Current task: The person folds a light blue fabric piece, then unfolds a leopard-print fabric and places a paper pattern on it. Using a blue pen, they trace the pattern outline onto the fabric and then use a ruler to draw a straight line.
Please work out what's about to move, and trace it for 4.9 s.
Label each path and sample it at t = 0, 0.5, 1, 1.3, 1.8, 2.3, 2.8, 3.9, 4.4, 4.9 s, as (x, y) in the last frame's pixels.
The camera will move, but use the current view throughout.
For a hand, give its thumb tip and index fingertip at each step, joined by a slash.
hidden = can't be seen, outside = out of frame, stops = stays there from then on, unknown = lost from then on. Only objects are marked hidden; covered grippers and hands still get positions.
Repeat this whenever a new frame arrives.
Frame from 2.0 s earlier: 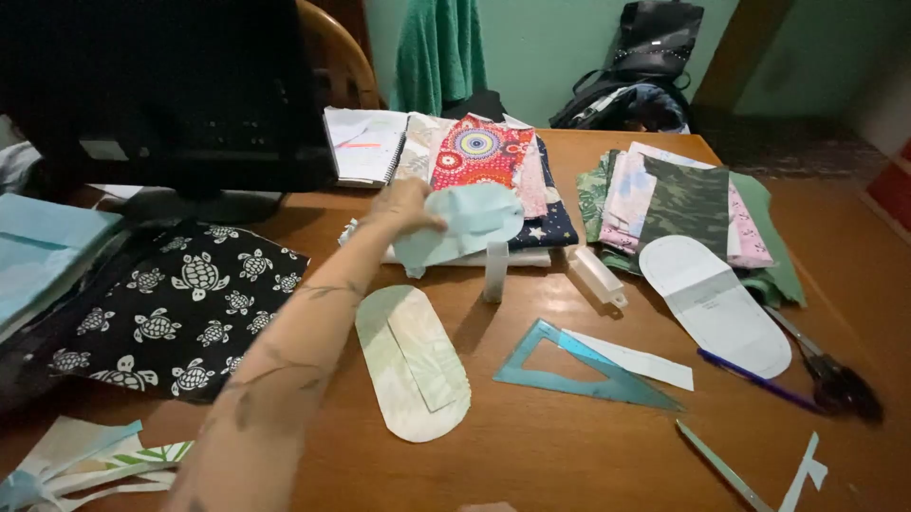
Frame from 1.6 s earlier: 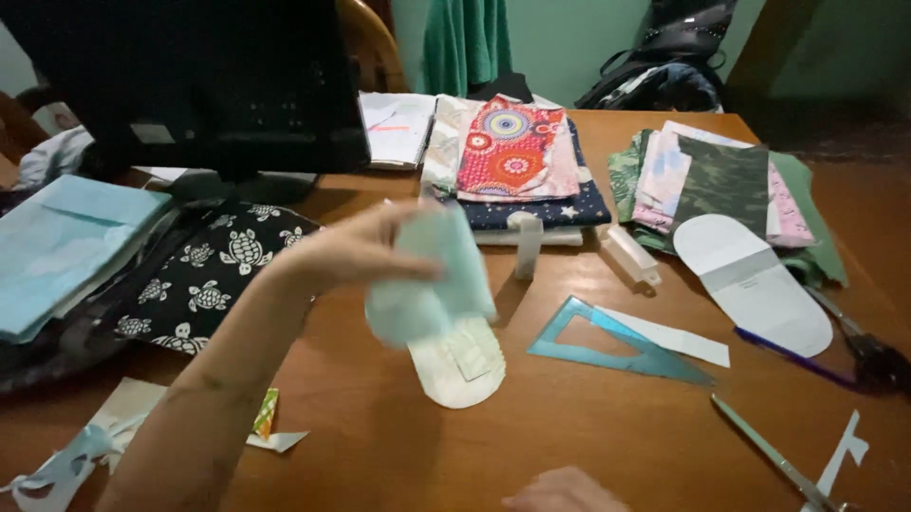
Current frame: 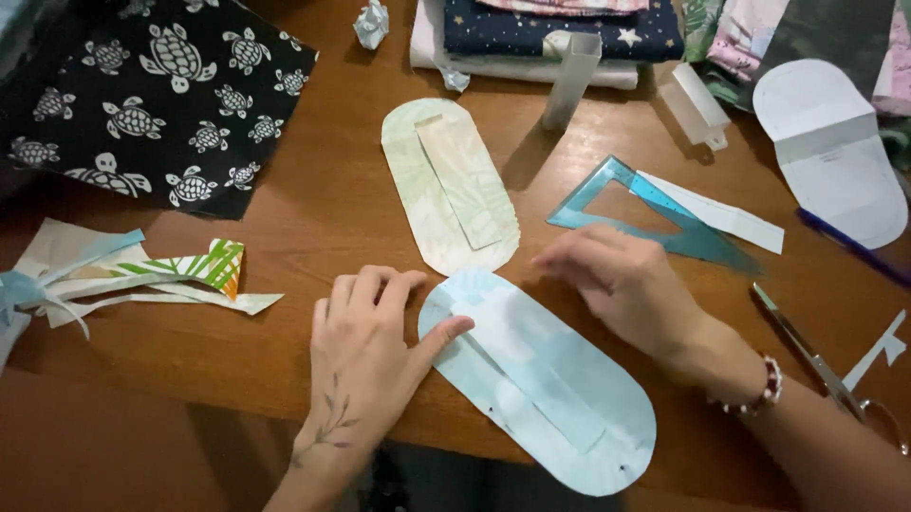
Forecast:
light blue oval fabric piece: (538, 381) (555, 408) (492, 398) (463, 395) (457, 391) (457, 439) (473, 419) (401, 398) (411, 384) (415, 377)
left hand: (466, 319)/(423, 288) (478, 324)/(472, 326) (438, 312)/(426, 300) (381, 296)/(370, 279) (417, 449)/(418, 467) (428, 472)/(432, 459) (426, 461)/(423, 419) outside outside (411, 490)/outside
right hand: (553, 269)/(541, 266) (477, 319)/(478, 303) (523, 301)/(519, 295) (593, 248)/(578, 250) (581, 271)/(559, 268) (415, 434)/(404, 428) (453, 335)/(445, 343) outside outside (407, 494)/(389, 493)

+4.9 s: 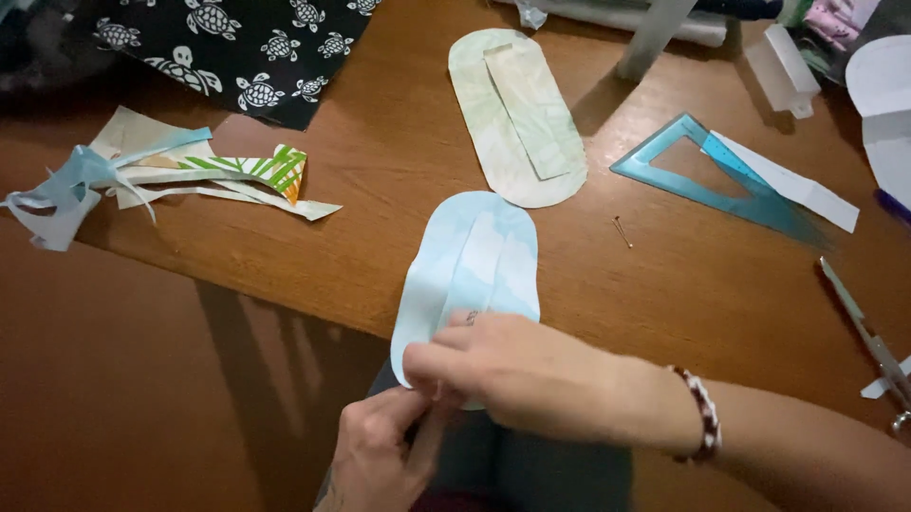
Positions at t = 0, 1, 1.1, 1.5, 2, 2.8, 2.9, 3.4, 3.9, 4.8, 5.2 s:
light blue oval fabric piece: (467, 296) (493, 289) (496, 290) (496, 292) (505, 288) (505, 296) (505, 292) (481, 175) (569, 51) (557, 76) (544, 91)
left hand: (453, 400)/(425, 432) (461, 393)/(471, 398) (467, 399)/(478, 399) (468, 398)/(484, 409) (485, 407)/(503, 407) (470, 361)/(451, 395) (471, 364)/(449, 392) (412, 161)/(380, 183) outside (519, 10)/outside (524, 20)/(510, 8)
right hand: (454, 398)/(439, 391) (658, 211)/(648, 218) (648, 217)/(644, 218) (613, 233)/(597, 229) (499, 374)/(495, 344) (565, 204)/(572, 176) (539, 226)/(543, 166) (594, 170)/(571, 148) (578, 150)/(606, 36) (626, 70)/(635, 62) (598, 119)/(608, 103)

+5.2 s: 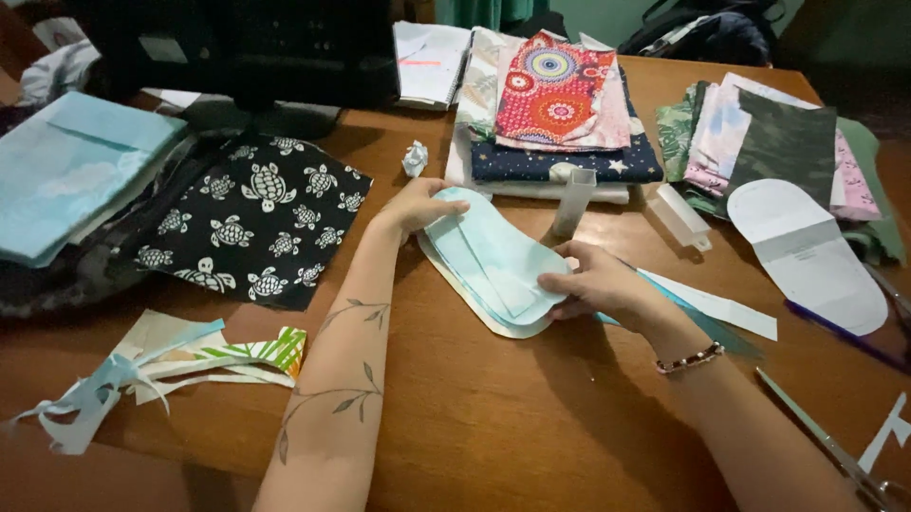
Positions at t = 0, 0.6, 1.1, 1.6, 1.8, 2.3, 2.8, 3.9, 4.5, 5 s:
light blue oval fabric piece: (494, 257) (493, 262) (491, 259) (484, 269) (491, 274) (436, 270) (390, 259) (374, 250) stops
translucent plastic tube: (574, 203) (574, 203) (574, 203) (574, 203) (574, 203) (574, 203) (574, 203) (712, 221) stops
navy star-print fabric: (565, 159) (565, 159) (565, 159) (565, 159) (565, 159) (565, 159) (565, 159) (575, 164) (567, 94) (570, 88)
red mandala-print fabric: (554, 91) (554, 91) (554, 91) (554, 91) (554, 91) (554, 91) (554, 91) (554, 91) (542, 66) (529, 67)
left hand: (470, 207)/(460, 196) (467, 214)/(467, 193) (464, 211)/(458, 188) (454, 224)/(454, 201) (457, 192)/(446, 169) (491, 304)/(465, 251) (439, 248)/(442, 220) (534, 188)/(539, 164) (512, 135)/(502, 128) (504, 132)/(497, 131)
right hand: (537, 281)/(545, 262) (535, 263)/(550, 254) (528, 276)/(535, 231) (522, 297)/(529, 258) (516, 303)/(536, 268) (582, 303)/(581, 283) (695, 256)/(699, 225) (701, 231)/(727, 210) (619, 215)/(624, 213) (616, 133)/(621, 126)

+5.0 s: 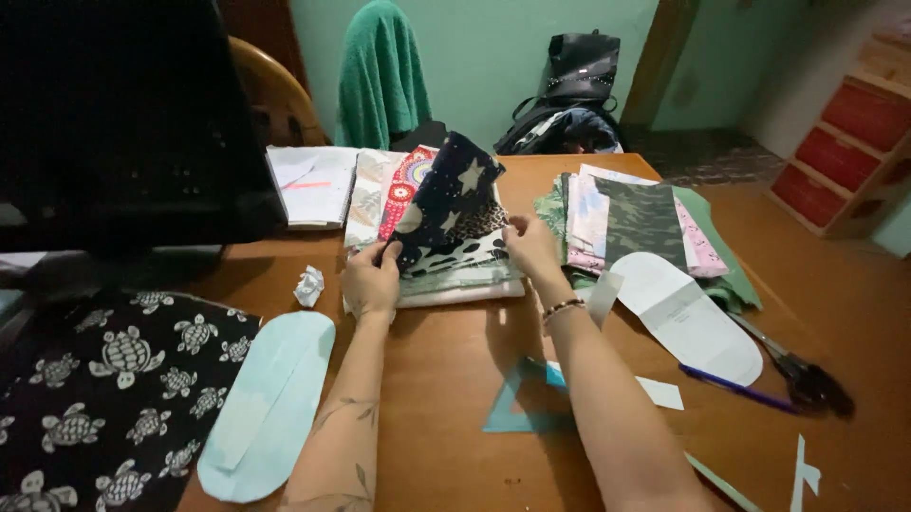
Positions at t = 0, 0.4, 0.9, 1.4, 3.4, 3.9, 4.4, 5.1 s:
leopard-print fabric: (487, 223) (473, 224) (490, 183) (523, 103) outside hidden outside outside
navy star-print fabric: (453, 199) (443, 195) (472, 198) (482, 257) (457, 272) stops
red mandala-print fabric: (410, 188) (403, 188) (421, 190) (436, 216) stops
left hand: (400, 244)/(394, 244) (393, 244)/(386, 243) (416, 268)/(418, 244) (448, 286)/(432, 254) outside outside outside outside
right hand: (505, 229)/(508, 221) (494, 202)/(511, 206) (490, 172)/(492, 177) (555, 69)/(586, 15) outside outside outside outside

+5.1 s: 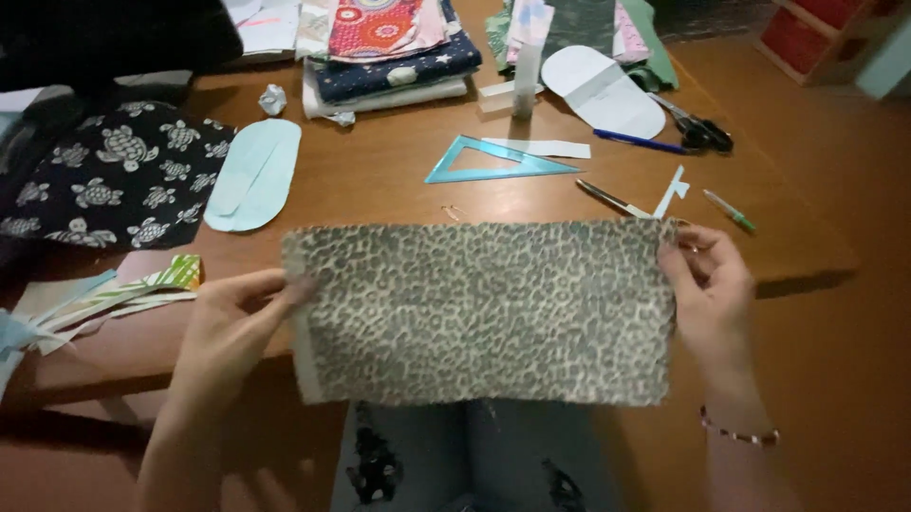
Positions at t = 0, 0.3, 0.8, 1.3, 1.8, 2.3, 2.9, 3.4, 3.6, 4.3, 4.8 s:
leopard-print fabric: (481, 313) (488, 293) (487, 283) (493, 296) (485, 262) stops
white oval paper pattern: (601, 91) (601, 91) (601, 91) (601, 91) (601, 91) (601, 91) (601, 91) (601, 91) (605, 94) (461, 193) (456, 254)
small sewing pins: (451, 213) (451, 213) (451, 213) (451, 213) (451, 213) (443, 199) (371, 166) (380, 164) stops
left hand: (316, 287)/(326, 277) (334, 255)/(335, 243) (328, 252)/(317, 225) (315, 283)/(313, 279) (417, 243)/(421, 201) (519, 271)/(488, 214) (516, 261)/(488, 203) (530, 270)/(492, 206) (530, 265)/(490, 199) (433, 255)/(429, 260) (463, 264)/(444, 233)
right hand: (664, 249)/(671, 241) (617, 227)/(637, 206) (631, 226)/(643, 208) (647, 245)/(658, 237) (566, 209)/(569, 177) (445, 198)/(459, 201) (383, 167)/(385, 171) (595, 61)/(604, 70) (604, 71)/(623, 60) (488, 123)/(476, 125) (441, 208)/(437, 205)

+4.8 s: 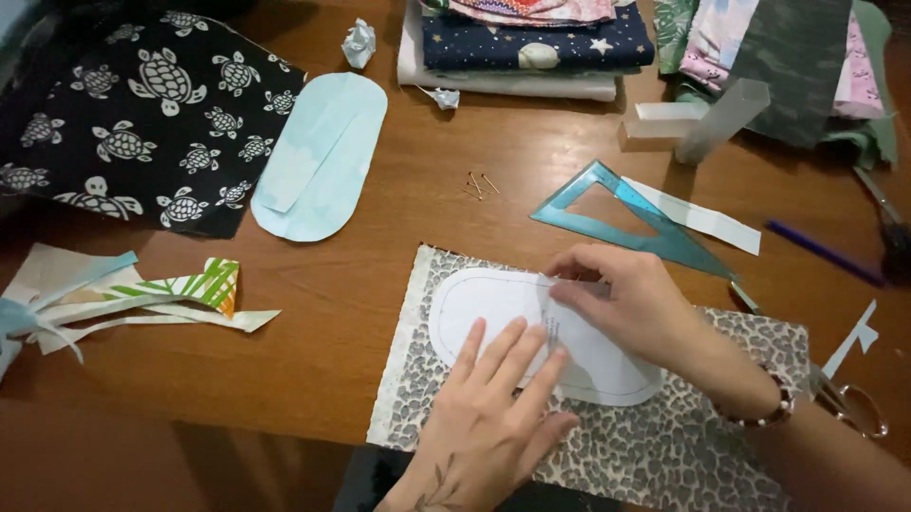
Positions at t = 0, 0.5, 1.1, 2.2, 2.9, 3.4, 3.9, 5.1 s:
white oval paper pattern: (547, 336) (538, 338) (533, 330) (532, 331) (522, 326) (535, 328) (537, 328) (561, 337)
blue pen: (826, 253) (826, 253) (826, 253) (826, 253) (826, 253) (819, 250) (754, 207) (481, 269)
left hand: (577, 416)/(561, 357) (571, 401)/(547, 336) (575, 394)/(537, 331) (579, 400)/(562, 323) (589, 444)/(576, 327) (601, 458)/(571, 330) (588, 456)/(556, 335) (553, 413)/(565, 366)
right hand: (554, 292)/(547, 281) (565, 331)/(563, 292) (600, 393)/(607, 332) (610, 380)/(608, 328) (620, 378)/(613, 331) (834, 258)/(834, 244) (733, 197)/(686, 218) (429, 291)/(429, 287)

